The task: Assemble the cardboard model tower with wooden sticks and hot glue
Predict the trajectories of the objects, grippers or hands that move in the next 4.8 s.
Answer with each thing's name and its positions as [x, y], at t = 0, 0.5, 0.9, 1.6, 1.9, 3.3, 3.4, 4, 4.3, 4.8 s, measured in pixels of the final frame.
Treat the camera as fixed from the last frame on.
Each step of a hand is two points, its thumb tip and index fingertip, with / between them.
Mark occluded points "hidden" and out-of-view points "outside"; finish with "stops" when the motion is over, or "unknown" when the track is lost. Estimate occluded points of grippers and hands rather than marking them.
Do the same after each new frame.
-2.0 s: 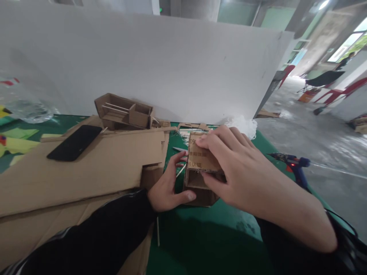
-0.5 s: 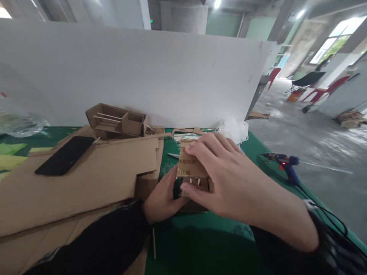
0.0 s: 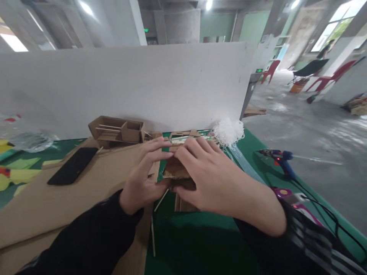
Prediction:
cardboard model tower with wooden sticks: [183, 177] [186, 176] [191, 172] [191, 173] [191, 172] [194, 170] [194, 168] [193, 168] [190, 169] [183, 175]
left hand: [176, 173]/[173, 156] [185, 196]/[176, 158] [189, 187]/[182, 158] [189, 185]/[183, 162] [184, 182]/[185, 175] [188, 188]/[194, 180] [188, 187]/[193, 180] [187, 185]/[193, 180] [183, 179]/[190, 175] [179, 177]/[179, 164]
right hand: [178, 184]/[176, 162] [188, 168]/[179, 155] [192, 153]/[182, 142] [190, 152]/[180, 142] [191, 151]/[181, 141] [191, 155]/[192, 129] [202, 162]/[207, 135] [193, 185]/[202, 157] [192, 186]/[199, 158] [186, 196]/[191, 162]

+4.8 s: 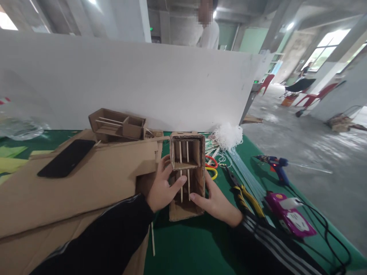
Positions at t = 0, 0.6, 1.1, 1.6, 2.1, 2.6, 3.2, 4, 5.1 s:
left hand: [183, 175]/[183, 163] [189, 176]/[185, 166] [190, 178]/[185, 170] [189, 179]/[183, 165] [188, 179]/[186, 169] [188, 179]/[186, 169] [189, 178]/[187, 169] [190, 178]/[186, 168] [187, 180]/[188, 175]
right hand: [191, 194]/[196, 162] [189, 197]/[196, 162] [191, 195]/[197, 163] [190, 197]/[197, 163] [189, 198]/[197, 163] [189, 197]/[197, 163] [189, 198]/[197, 163] [190, 197]/[196, 163] [226, 193]/[220, 180]

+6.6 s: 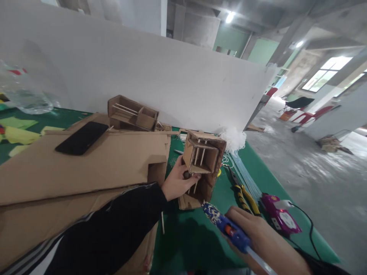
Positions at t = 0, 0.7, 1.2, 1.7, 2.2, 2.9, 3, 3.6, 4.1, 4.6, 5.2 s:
cardboard model tower with wooden sticks: [202, 170] [205, 168] [209, 170] stops
blue hot glue gun: [231, 229] [220, 213] [217, 209] [218, 203] [219, 202] stops
left hand: [199, 174]/[201, 172] [200, 178]/[205, 175] [201, 181]/[206, 177] [202, 181]/[207, 175] [205, 180]/[208, 175] [205, 181]/[208, 176] [205, 181]/[208, 176] [205, 182]/[208, 172] [205, 181]/[209, 173] [205, 181]/[207, 176] [205, 181]/[207, 176]
right hand: [229, 234]/[231, 238] [215, 220]/[215, 225] [216, 211]/[208, 221] [220, 205]/[206, 217] [218, 204]/[206, 217] [218, 203]/[208, 218] [218, 202]/[208, 219] [219, 202]/[210, 220] [220, 201]/[212, 222] [222, 203]/[212, 225] [220, 204]/[211, 225]

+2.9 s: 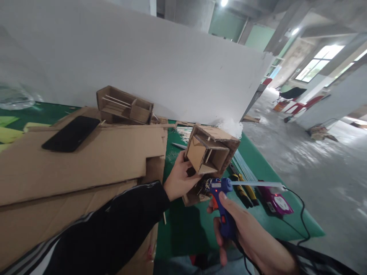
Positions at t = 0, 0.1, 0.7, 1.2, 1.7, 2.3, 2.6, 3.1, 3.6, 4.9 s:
cardboard model tower with wooden sticks: [209, 162] [209, 162] [209, 162] [209, 161] [209, 162] [208, 161] [209, 161] [209, 161] [209, 162] [219, 166]
blue hot glue gun: [220, 189] [220, 189] [221, 190] [222, 190] [223, 191] [221, 190] [220, 191] [220, 192] [222, 191] [235, 193]
left hand: [204, 172]/[207, 167] [204, 172]/[207, 167] [204, 172]/[207, 163] [204, 172]/[208, 163] [204, 172]/[206, 167] [204, 172]/[206, 167] [204, 172]/[206, 165] [205, 172]/[206, 166] [206, 174]/[207, 163] [195, 176]/[204, 170]
right hand: [217, 192]/[208, 207] [218, 191]/[208, 207] [219, 191]/[210, 209] [220, 190]/[212, 210] [222, 192]/[212, 213] [219, 193]/[211, 213] [220, 194]/[211, 214] [220, 197]/[211, 217] [221, 195]/[212, 216] [234, 196]/[223, 210]

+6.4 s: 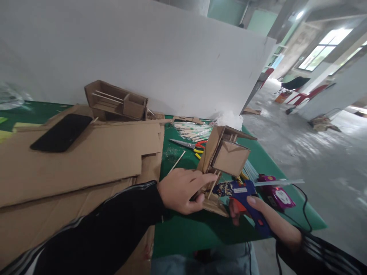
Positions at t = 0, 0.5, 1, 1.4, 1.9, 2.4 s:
right hand: [240, 192]/[235, 212] [242, 191]/[238, 215] [240, 192]/[239, 216] [241, 192]/[241, 217] stops

